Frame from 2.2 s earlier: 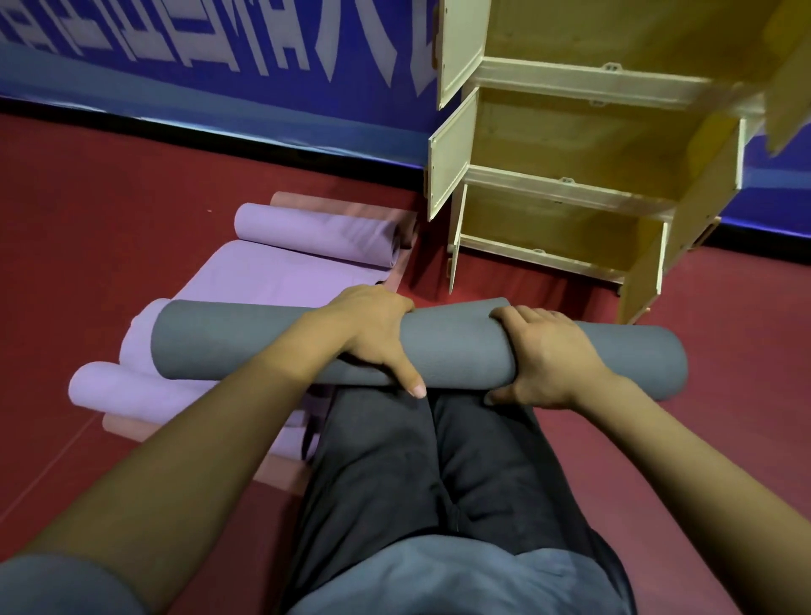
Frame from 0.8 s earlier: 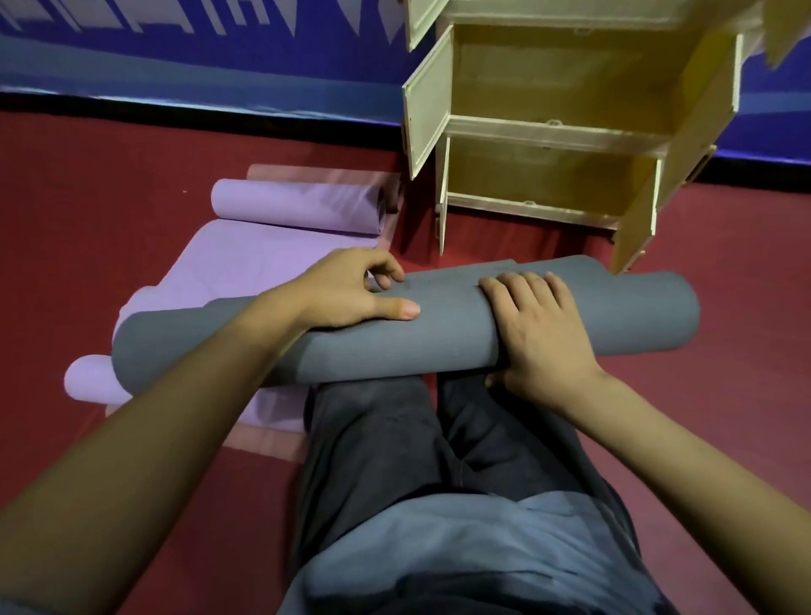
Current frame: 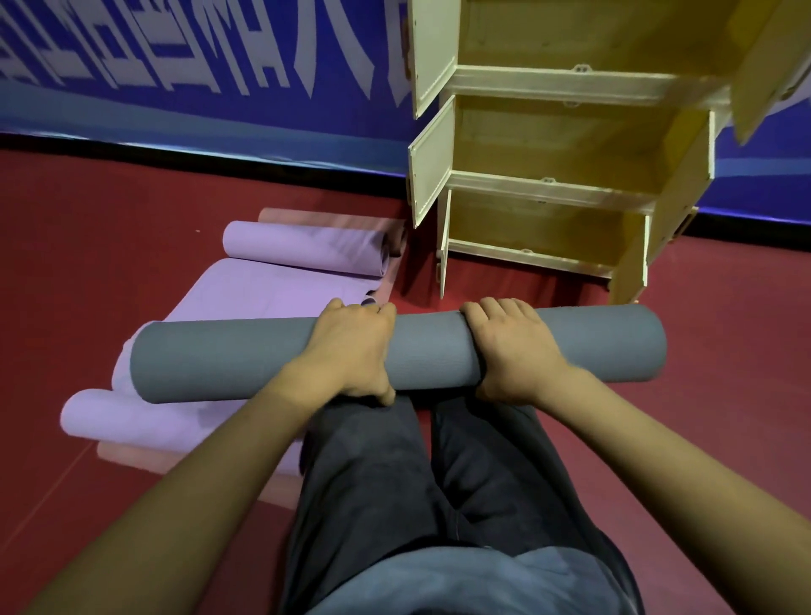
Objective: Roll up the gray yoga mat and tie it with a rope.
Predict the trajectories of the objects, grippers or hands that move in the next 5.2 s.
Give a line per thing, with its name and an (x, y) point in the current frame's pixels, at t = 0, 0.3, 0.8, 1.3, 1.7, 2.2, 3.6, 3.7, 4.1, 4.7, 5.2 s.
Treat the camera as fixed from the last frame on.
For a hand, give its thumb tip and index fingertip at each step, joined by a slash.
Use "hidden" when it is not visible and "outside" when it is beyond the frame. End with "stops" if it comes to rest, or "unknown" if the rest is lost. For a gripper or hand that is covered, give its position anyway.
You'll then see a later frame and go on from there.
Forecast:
gray yoga mat: (408, 351) (408, 341) (408, 337) (412, 326) (409, 311) (411, 336) (396, 368) (397, 364) (396, 346) (398, 326) (395, 314)
left hand: (394, 402)/(382, 332) (396, 389)/(385, 328) (416, 382)/(391, 308) (399, 362)/(388, 302) (404, 354)/(388, 294) (404, 381)/(386, 320) (405, 373)/(407, 340) (406, 366)/(407, 330) (405, 398)/(380, 304) (382, 365)/(373, 315) (389, 377)/(368, 280)
right hand: (478, 394)/(468, 318) (482, 376)/(470, 310) (475, 367)/(474, 316) (471, 365)/(462, 300) (458, 358)/(455, 281) (469, 380)/(463, 312) (468, 417)/(460, 322) (471, 418)/(458, 321) (468, 388)/(446, 316) (452, 379)/(446, 287) (454, 349)/(445, 289)

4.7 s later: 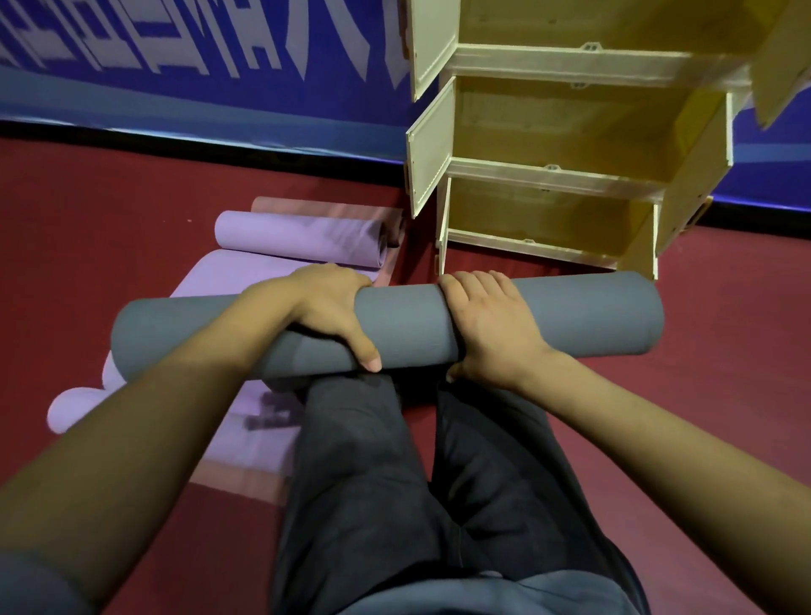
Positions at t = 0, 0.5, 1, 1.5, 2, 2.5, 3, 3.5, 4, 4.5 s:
gray yoga mat: (395, 327) (393, 314) (396, 303) (407, 373) (403, 408) (412, 374) (398, 352) (412, 335) (406, 322) (410, 309)
left hand: (378, 372)/(369, 316) (386, 381)/(363, 277) (377, 352)/(359, 281) (375, 433)/(361, 342) (375, 493)/(361, 407) (375, 397)/(399, 346) (386, 434)/(376, 315) (366, 385)/(385, 317) (386, 389)/(381, 274) (378, 361)/(379, 279)
right hand: (453, 384)/(447, 285) (455, 352)/(445, 286) (438, 343)/(434, 267) (468, 422)/(459, 333) (468, 480)/(450, 381) (472, 439)/(458, 332) (471, 397)/(430, 311) (443, 388)/(439, 295) (445, 366)/(434, 295) (433, 357)/(421, 253)

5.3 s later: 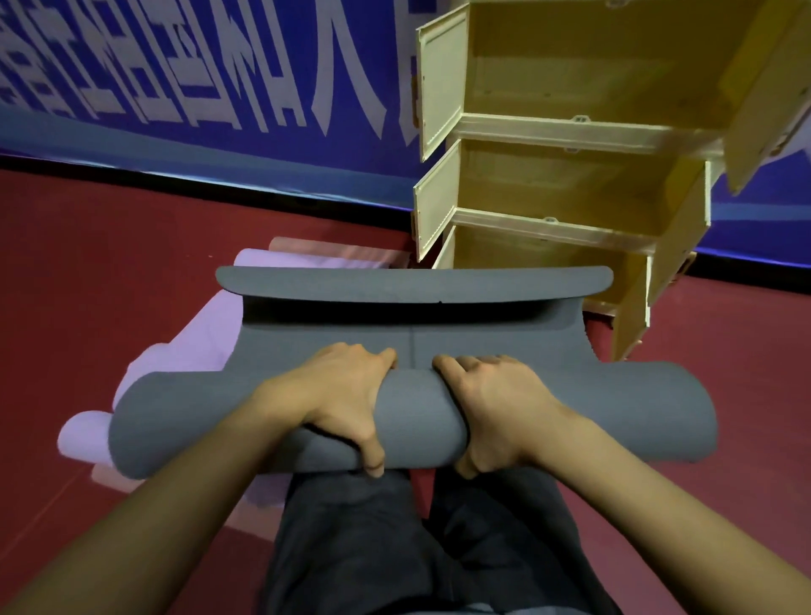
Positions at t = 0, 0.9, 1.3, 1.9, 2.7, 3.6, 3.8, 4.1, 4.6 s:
gray yoga mat: (416, 406) (416, 379) (406, 360) (424, 360) (422, 388) (439, 391) (441, 386) (441, 355) (459, 284)
left hand: (383, 472)/(385, 384) (394, 371)/(408, 326) (391, 427)/(384, 311) (392, 402)/(394, 339) (401, 376)/(408, 340) (407, 428)/(399, 371) (411, 405)/(411, 367) (398, 310)/(382, 314) (389, 260)/(374, 266)
right hand: (460, 463)/(447, 377) (449, 369)/(468, 343) (427, 319)/(452, 327) (445, 312)/(470, 339) (452, 354)/(468, 350) (470, 451)/(464, 359) (449, 457)/(448, 327) (436, 410)/(442, 308) (462, 343)/(487, 247)

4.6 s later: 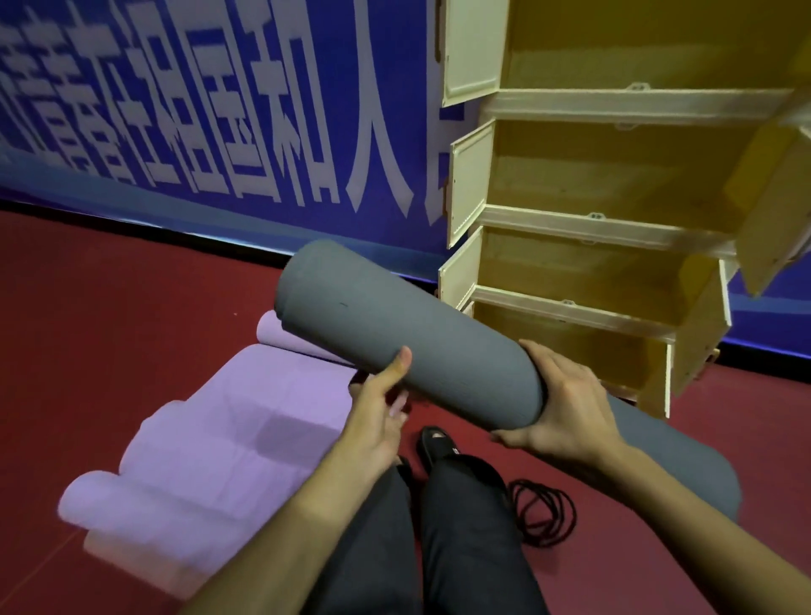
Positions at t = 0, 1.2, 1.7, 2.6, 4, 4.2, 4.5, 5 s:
gray yoga mat: (488, 380) (472, 448) (458, 467) (460, 442) (583, 424) (578, 419) (579, 421) (540, 429)
black rope loop: hidden hidden hidden hidden hidden (560, 524) (563, 525) (617, 441)
left hand: (423, 356)/(404, 354) (511, 460)/(479, 375) (492, 465)/(439, 377) (491, 456)/(465, 377) (612, 410)/(626, 396) (608, 411)/(624, 387) (604, 422)/(625, 395) (549, 448)/(580, 414)
right hand: (490, 441)/(515, 344) (482, 466)/(492, 362) (426, 377)/(436, 351) (473, 384)/(481, 362) unknown

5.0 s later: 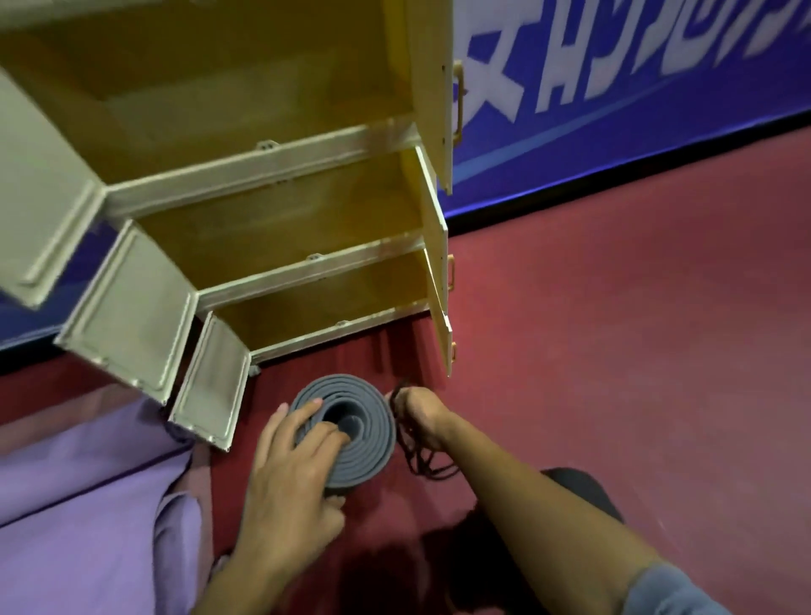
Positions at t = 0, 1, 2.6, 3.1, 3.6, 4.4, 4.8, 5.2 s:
gray yoga mat: (345, 437) (252, 573) (296, 587) (297, 563) (297, 563) (270, 427) (530, 540) (628, 563)
black rope loop: (408, 429) outside outside outside outside (369, 485) (560, 557) (610, 518)
left hand: (332, 523)/(346, 452) outside outside outside outside (320, 559)/(303, 530) (473, 611)/(444, 585) (549, 546)/(535, 555)
right hand: (397, 413)/(383, 415) outside/(182, 588) (283, 589)/outside (357, 595)/outside (361, 599)/(359, 597) (330, 568)/(332, 416) outside/(563, 502) (604, 573)/(656, 565)

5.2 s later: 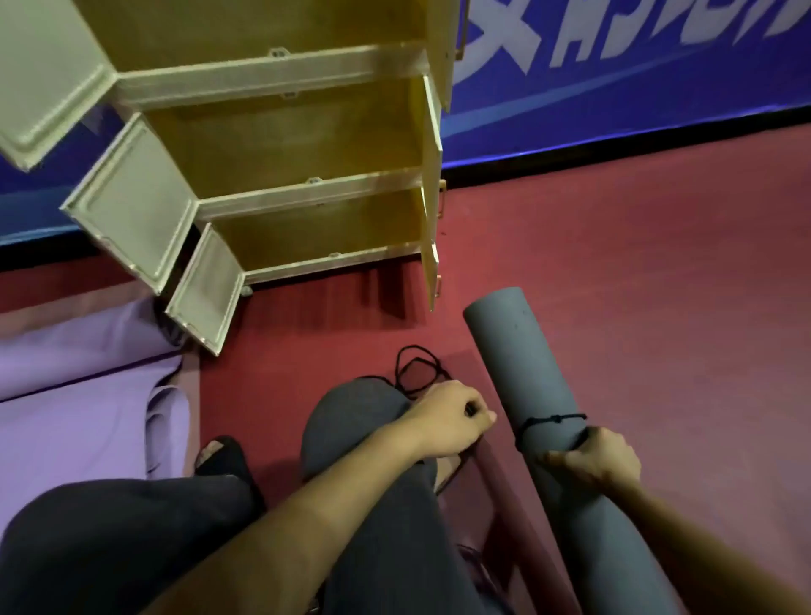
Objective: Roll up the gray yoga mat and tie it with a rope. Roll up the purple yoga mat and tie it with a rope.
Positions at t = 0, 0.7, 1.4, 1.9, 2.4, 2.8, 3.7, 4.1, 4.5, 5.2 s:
gray yoga mat: (558, 450) (543, 452) (523, 360) stops
purple yoga mat: (76, 437) (76, 437) (76, 437) (3, 544) outside outside outside outside outside (97, 587)
left hand: (490, 414)/(477, 424) (502, 433)/(485, 432) (64, 385)/(69, 375) outside/(98, 611) outside outside outside outside outside outside
right hand: (536, 457)/(581, 457) (540, 458)/(567, 427) (129, 366)/(144, 377) (70, 504)/(98, 493) (58, 572)/(67, 531) outside outside outside outside outside

